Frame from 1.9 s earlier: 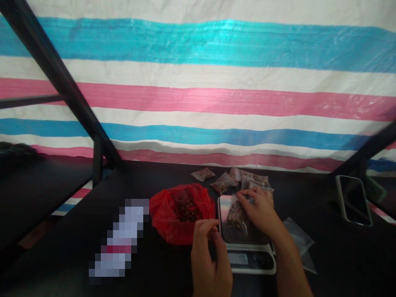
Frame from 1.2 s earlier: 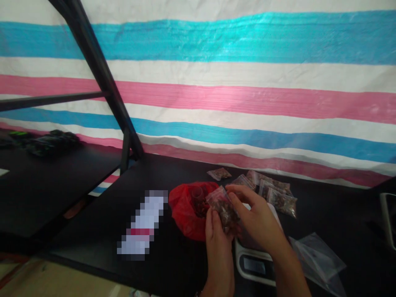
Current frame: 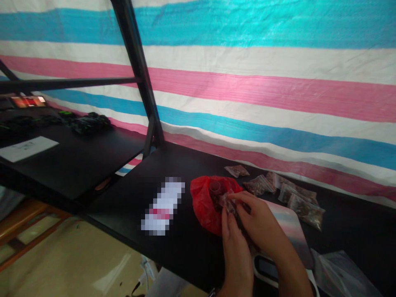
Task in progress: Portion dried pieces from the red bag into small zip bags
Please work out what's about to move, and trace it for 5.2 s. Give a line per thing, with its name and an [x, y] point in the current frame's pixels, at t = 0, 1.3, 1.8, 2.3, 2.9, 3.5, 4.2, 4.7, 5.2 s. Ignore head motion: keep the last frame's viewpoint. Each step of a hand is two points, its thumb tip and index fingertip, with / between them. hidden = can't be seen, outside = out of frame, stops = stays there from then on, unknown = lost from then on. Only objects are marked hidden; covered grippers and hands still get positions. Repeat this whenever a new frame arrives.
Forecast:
filled small zip bag: [230, 206] [279, 229] [279, 229] [279, 229] [277, 227] [279, 229] [255, 214] [250, 213] [247, 211]
left hand: [231, 210]/[227, 202] [241, 211]/[248, 206] [234, 209]/[237, 202] [229, 208]/[234, 202] [231, 211]/[237, 204] [259, 218]/[258, 205] [247, 201]/[251, 204] [242, 200]/[249, 204] [241, 198]/[242, 200]
right hand: [237, 202]/[222, 199] [314, 204]/[304, 199] [312, 204]/[299, 200] [293, 203]/[282, 200] [281, 205]/[274, 203] [279, 205]/[276, 209] [264, 202]/[262, 191] [254, 200]/[251, 188] [250, 203]/[247, 184]

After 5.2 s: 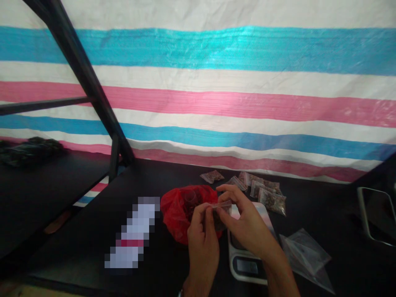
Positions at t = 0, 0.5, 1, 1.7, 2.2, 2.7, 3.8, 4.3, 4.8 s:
filled small zip bag: [220, 217] [223, 222] [270, 193] [260, 191] stops
clear small zip bag: [309, 251] [309, 251] [309, 251] [303, 245] [317, 227] [256, 246] [184, 236] [176, 232] [174, 226]
small clear plastic cup: [191, 200] [191, 200] [191, 200] [191, 200] [191, 200] [191, 200] [190, 204] [183, 199] [183, 200]
left hand: [210, 206]/[214, 207] [215, 215]/[221, 218] [206, 215]/[213, 214] [204, 217]/[212, 217] [222, 223]/[228, 221] [261, 249]/[253, 225] [190, 225]/[185, 218] [184, 221]/[182, 214] [181, 218]/[178, 210]
right hand: [219, 209]/[215, 191] [220, 217]/[218, 196] [279, 184]/[286, 186] [300, 241]/[301, 239] [304, 224]/[304, 224] [256, 235]/[262, 232] [194, 197]/[193, 199] [186, 199]/[188, 202] [186, 201]/[187, 197]

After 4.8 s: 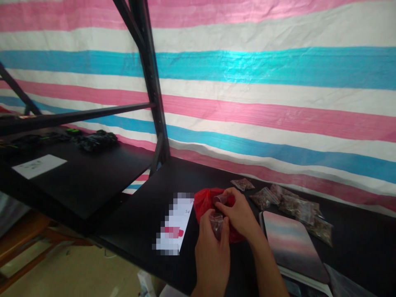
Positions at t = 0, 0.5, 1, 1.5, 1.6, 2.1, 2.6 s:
clear small zip bag: [217, 224] [217, 218] [216, 214] [204, 215] [202, 215] [225, 217] [224, 217]
small clear plastic cup: [220, 201] [235, 202] [224, 202] [226, 213] [226, 213] [241, 201] [230, 207]
red plastic bag: [210, 207] [215, 202] [214, 203] [222, 222] [223, 222] [229, 222] [229, 222]
left hand: [221, 217]/[215, 210] [220, 212]/[216, 208] [222, 204]/[218, 205] [203, 203]/[204, 203] [202, 204]/[203, 203] [225, 212]/[216, 202] [225, 215]/[220, 201]
right hand: [221, 202]/[222, 199] [232, 201]/[227, 198] [222, 200]/[219, 198] [221, 213]/[217, 215] [220, 212]/[216, 215] [242, 195]/[238, 194] [231, 214]/[225, 203]

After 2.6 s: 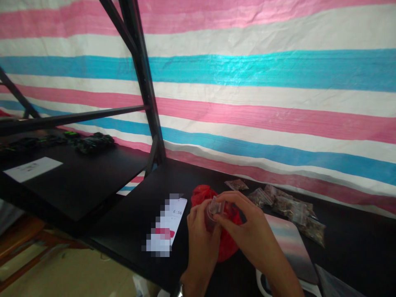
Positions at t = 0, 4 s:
clear small zip bag: [211, 218] [206, 232]
small clear plastic cup: [216, 207] [233, 214]
red plastic bag: [217, 223] [227, 217]
left hand: [216, 216]/[211, 202] [206, 209]/[210, 214]
right hand: [219, 215]/[213, 203] [231, 219]/[226, 210]

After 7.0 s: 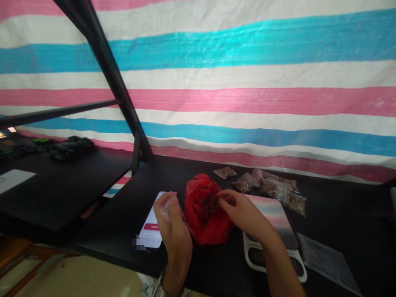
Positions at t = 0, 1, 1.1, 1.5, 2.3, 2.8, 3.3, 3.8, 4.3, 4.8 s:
clear small zip bag: [168, 210] [188, 210] [187, 210] [184, 211] [202, 209] [201, 211] [188, 213] [196, 216] [184, 213] [185, 214]
small clear plastic cup: [216, 201] [214, 204] [214, 204] [210, 204] [207, 198] [204, 197] [214, 197] [216, 201] [230, 211] [224, 210]
left hand: [173, 197]/[174, 196] [197, 197]/[198, 203] unknown
right hand: [219, 200]/[214, 198] [215, 208]/[207, 202] [214, 208]/[207, 202] [213, 204]/[206, 200] [211, 199]/[206, 188] [211, 205]/[201, 188] [220, 202]/[212, 195] [219, 203]/[214, 197] [236, 218]/[224, 212] [226, 218]/[213, 205]

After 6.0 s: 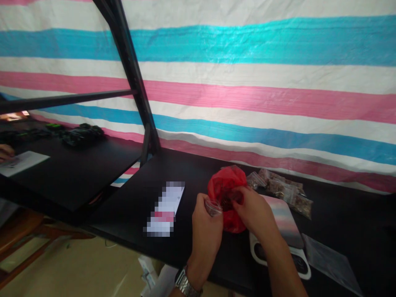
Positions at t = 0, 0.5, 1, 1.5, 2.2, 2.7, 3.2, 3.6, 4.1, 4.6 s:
clear small zip bag: [213, 209] [207, 205] [206, 205] [205, 204] [203, 203] [205, 203] [204, 209] [210, 200] [218, 203] [219, 204]
small clear plastic cup: [235, 197] [232, 201] [226, 200] [230, 197] [226, 202] [225, 200] [229, 195] [233, 208] [226, 192] [225, 193]
left hand: [215, 208]/[214, 205] [212, 201]/[207, 201] [211, 200]/[207, 201] [207, 199]/[206, 200] [205, 198]/[205, 198] [208, 198]/[206, 198] [214, 194]/[210, 198] [219, 194]/[212, 194] [224, 198]/[224, 192] [224, 201]/[224, 192]
right hand: [235, 201]/[230, 195] [229, 203]/[224, 199] [221, 201]/[218, 199] [224, 197]/[221, 197] [220, 202]/[217, 201] [221, 201]/[217, 200] [232, 193]/[229, 193] [232, 211]/[226, 209] [231, 194]/[225, 185] [232, 200]/[223, 185]

